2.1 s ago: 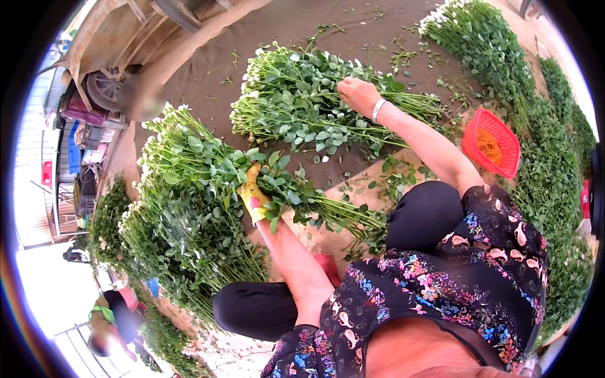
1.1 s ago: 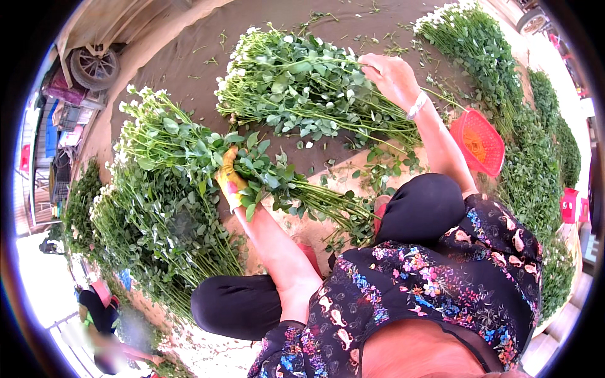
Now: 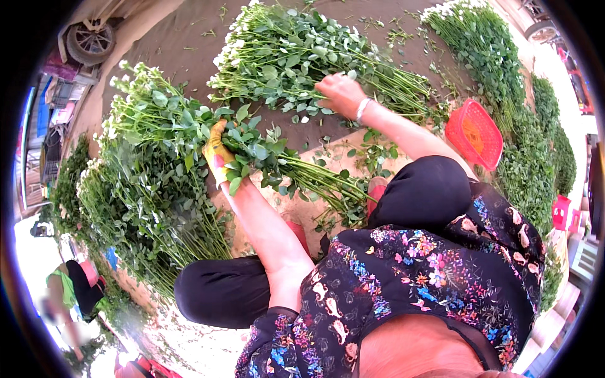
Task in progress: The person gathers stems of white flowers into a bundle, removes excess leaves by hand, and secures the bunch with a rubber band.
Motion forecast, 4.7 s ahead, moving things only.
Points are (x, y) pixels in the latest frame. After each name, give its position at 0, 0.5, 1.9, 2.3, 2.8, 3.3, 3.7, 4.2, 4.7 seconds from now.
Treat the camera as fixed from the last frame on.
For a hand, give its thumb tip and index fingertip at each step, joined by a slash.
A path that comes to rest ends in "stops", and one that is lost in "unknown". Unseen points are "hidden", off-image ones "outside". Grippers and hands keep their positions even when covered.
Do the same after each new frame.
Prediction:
bunch of pale roses: (229, 137) (230, 134) (243, 87) (232, 85) (216, 28) outside (167, 11) (151, 4) (90, 49)
single leafy rose stem: (317, 94) (320, 92) (270, 43) (246, 47) hidden hidden hidden hidden hidden
left hand: (222, 119)/(229, 119) (226, 124)/(228, 121) (265, 118)/(254, 88) (246, 116)/(246, 76) (260, 53)/(262, 38) (178, 11)/(183, 1) (181, 29)/(187, 19) (166, 20)/(173, 10) (114, 28)/(121, 18)
right hand: (328, 97)/(327, 86) (325, 98)/(326, 85) (317, 86)/(314, 92) (306, 87)/(310, 93) (290, 63)/(277, 56) (172, 0)/outside outside (194, 16)/outside outside

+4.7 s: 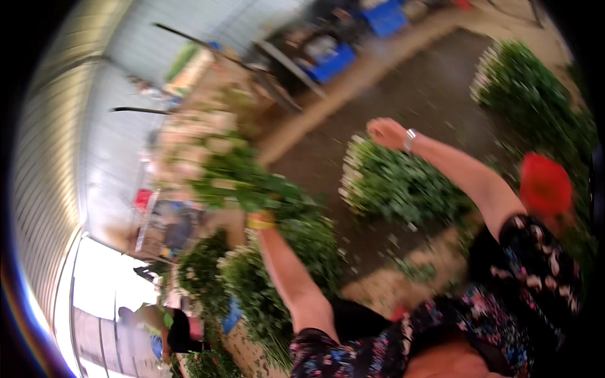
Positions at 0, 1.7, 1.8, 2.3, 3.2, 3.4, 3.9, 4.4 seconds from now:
bunch of pale roses: (244, 186) (281, 163) (280, 164) (284, 180) (331, 150) (311, 168) (239, 182) (273, 231)
left hand: (259, 175)/(261, 168) (303, 168)/(294, 147) (292, 159)/(291, 147) (271, 167)/(275, 162) (323, 169)/(313, 146) (354, 178)/(363, 162) (232, 173)/(225, 161) (199, 208)/(207, 201)
right hand: (372, 138)/(371, 133) (330, 155)/(322, 146) (329, 157)/(317, 148) (334, 185)/(333, 154) (354, 180)/(371, 178) (358, 202)/(367, 197) (368, 146)/(368, 153) (428, 182)/(428, 181)

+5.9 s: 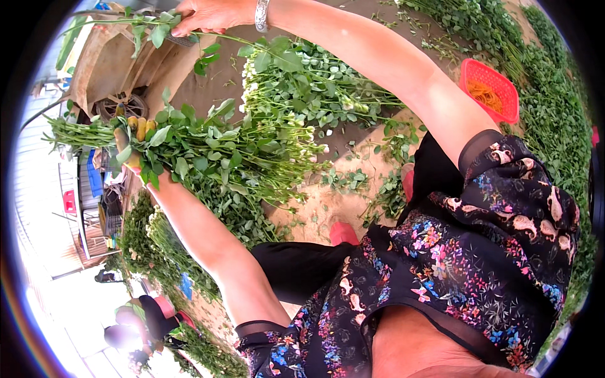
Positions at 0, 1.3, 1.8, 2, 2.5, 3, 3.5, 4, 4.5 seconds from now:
bunch of pale roses: (189, 144) (202, 99) (248, 85) (252, 92) (240, 112) (188, 118) (180, 95) (208, 130) (258, 169)
left hand: (117, 130)/(133, 125) (177, 71)/(182, 61) (205, 67)/(226, 49) (211, 44)/(219, 33) (227, 49)/(221, 45) (126, 158)/(139, 144) (198, 117)/(208, 106) (256, 173)/(260, 164) (194, 139)/(198, 132)
right hand: (189, 34)/(190, 31) (179, 47)/(185, 41) (162, 32)/(172, 32) (169, 35)/(184, 31) (160, 26)/(171, 33) (299, 98)/(296, 89) (227, 110)/(208, 104) (243, 127)/(220, 121) (243, 128)/(227, 129)

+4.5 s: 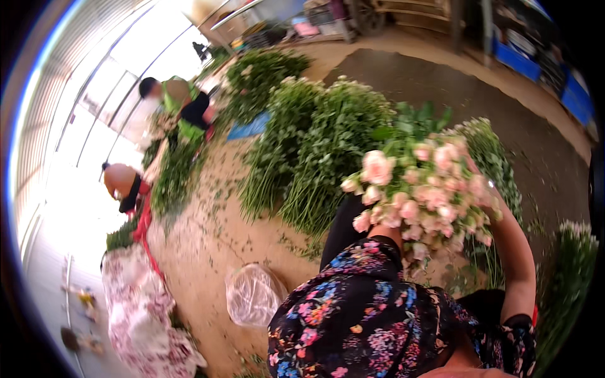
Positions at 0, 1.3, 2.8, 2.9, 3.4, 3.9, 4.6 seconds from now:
bunch of pale roses: (421, 180) (424, 130) (387, 104) stops
single leafy rose stem: hidden hidden hidden (485, 195) (504, 179) hidden hidden
left hand: (425, 114)/(427, 114) (379, 28)/(380, 29) (375, 26)/(379, 26) (372, 24)/(376, 24) (368, 25)/(371, 26) (373, 23)/(375, 23) (383, 29)/(382, 34)
right hand: (450, 156)/(440, 140) (496, 186)/(495, 183) (485, 206)/(485, 206) (484, 207)/(486, 206) (498, 194)/(498, 188) (477, 237)/(477, 229) (491, 177)/(486, 174)

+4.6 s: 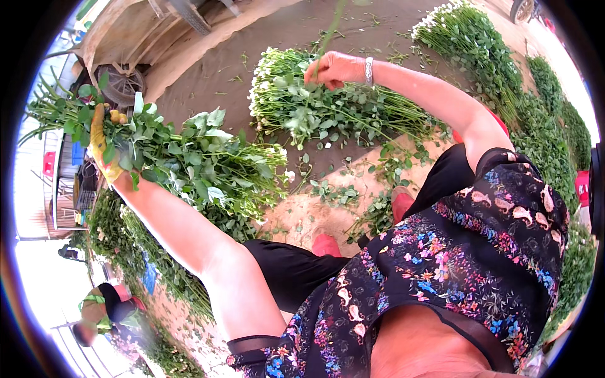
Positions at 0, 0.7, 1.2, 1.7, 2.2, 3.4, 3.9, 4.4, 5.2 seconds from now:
bunch of pale roses: (165, 151) (199, 134) (200, 94) (200, 87) (258, 74) (274, 82) (263, 83) (273, 91) (277, 94)
single leafy rose stem: (315, 74) (225, 63) (195, 67) hidden hidden hidden hidden hidden hidden
yellow rubber band: hidden hidden hidden hidden hidden hidden (469, 79) outside outside
left hand: (102, 108)/(106, 111) (120, 90)/(130, 86) (154, 53)/(152, 37) (170, 39)/(173, 27) (242, 59)/(274, 43) (277, 38)/(271, 38) (278, 51)/(273, 49) (288, 49)/(285, 47) (284, 40)/(278, 36)
right hand: (316, 80)/(309, 85) (199, 52)/(207, 58) (205, 72)/(205, 69) (217, 71)/(211, 69) outside (470, 125)/(470, 125) (478, 83)/(472, 75) outside (295, 73)/(300, 70)

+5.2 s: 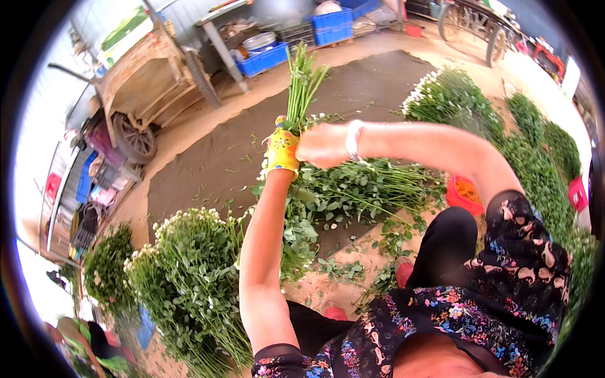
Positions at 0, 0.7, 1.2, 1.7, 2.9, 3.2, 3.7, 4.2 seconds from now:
bunch of pale roses: (291, 180) (298, 168) (294, 182) (322, 196) (309, 194) (290, 186) (277, 108) (323, 93)
yellow rubber band: (331, 67) (368, 106) (340, 103) (353, 131) (289, 95) hidden hidden hidden
left hand: (299, 130)/(292, 126) (321, 140)/(317, 134) (313, 142)/(302, 136) (340, 175)/(344, 165) (313, 139)/(306, 140) (313, 126)/(305, 125) (350, 143)/(317, 136) (373, 107)/(360, 101)
right hand: (311, 162)/(315, 160) (383, 104)/(391, 97) (385, 113)/(372, 108) (345, 93)/(336, 95) (309, 116)/(304, 89) (322, 111)/(301, 94) (388, 123)/(386, 113) (388, 118)/(380, 121)

